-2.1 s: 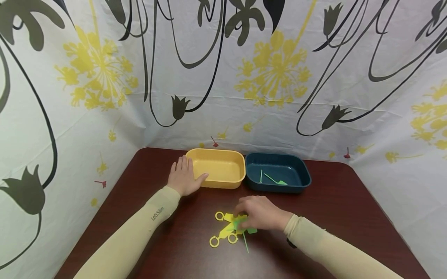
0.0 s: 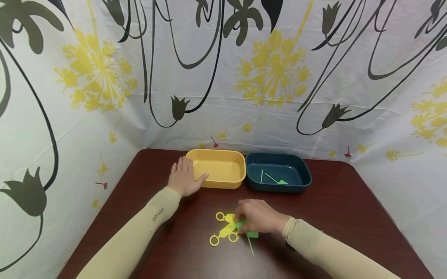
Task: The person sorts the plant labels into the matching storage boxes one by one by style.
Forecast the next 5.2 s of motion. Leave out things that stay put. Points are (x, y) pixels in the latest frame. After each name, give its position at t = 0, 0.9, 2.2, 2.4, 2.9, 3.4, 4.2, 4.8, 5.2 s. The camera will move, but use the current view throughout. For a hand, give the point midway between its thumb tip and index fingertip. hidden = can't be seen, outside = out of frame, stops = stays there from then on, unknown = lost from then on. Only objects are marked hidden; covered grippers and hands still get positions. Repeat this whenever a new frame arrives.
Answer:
green T-shaped plant label: (253, 234) (246, 228) (252, 204) (254, 197) (258, 185) (262, 176) (266, 175) (268, 178) (268, 180)
right hand: (241, 229) (241, 222) (249, 202) (252, 195) (257, 181) (262, 171) (266, 169) (267, 172) (267, 174)

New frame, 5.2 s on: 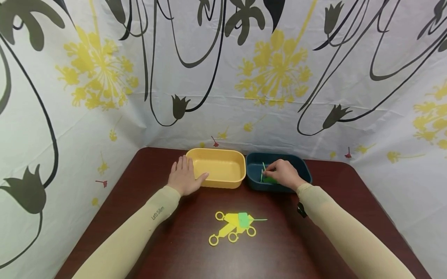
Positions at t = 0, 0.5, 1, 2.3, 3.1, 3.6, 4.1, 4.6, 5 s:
right hand: (268, 174) (267, 177) (268, 179) (268, 174) (265, 175) (261, 181) (257, 187) (254, 201) (254, 209)

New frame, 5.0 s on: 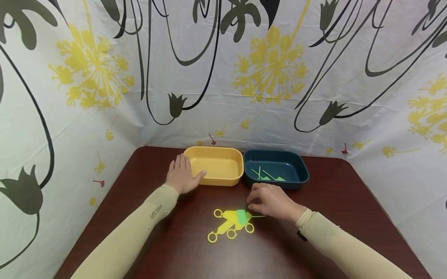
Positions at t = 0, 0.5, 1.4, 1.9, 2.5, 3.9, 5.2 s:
green T-shaped plant label: (242, 216) (242, 216) (241, 217) (242, 217) (243, 214) (242, 201) (247, 175)
right hand: (252, 206) (253, 214) (254, 217) (256, 218) (256, 218) (256, 205) (261, 180)

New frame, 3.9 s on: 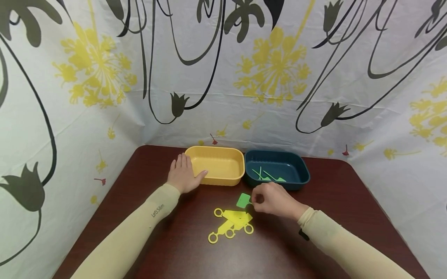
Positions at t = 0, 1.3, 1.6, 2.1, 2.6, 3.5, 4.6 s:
green T-shaped plant label: (243, 201) (249, 175) (252, 170) (255, 164) (257, 163) (256, 168) (255, 172)
right hand: (257, 205) (263, 180) (266, 176) (269, 171) (271, 169) (270, 172) (267, 175)

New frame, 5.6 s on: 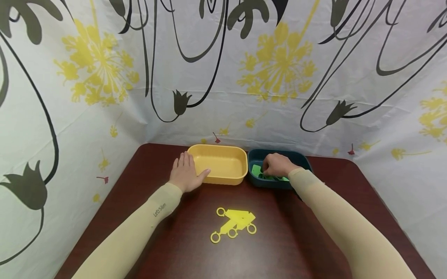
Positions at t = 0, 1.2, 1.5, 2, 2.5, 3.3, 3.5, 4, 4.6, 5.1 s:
right hand: (269, 174) (267, 171) (267, 171) (266, 172) (265, 167) (266, 167) (264, 170) (260, 178) (278, 171) (294, 162)

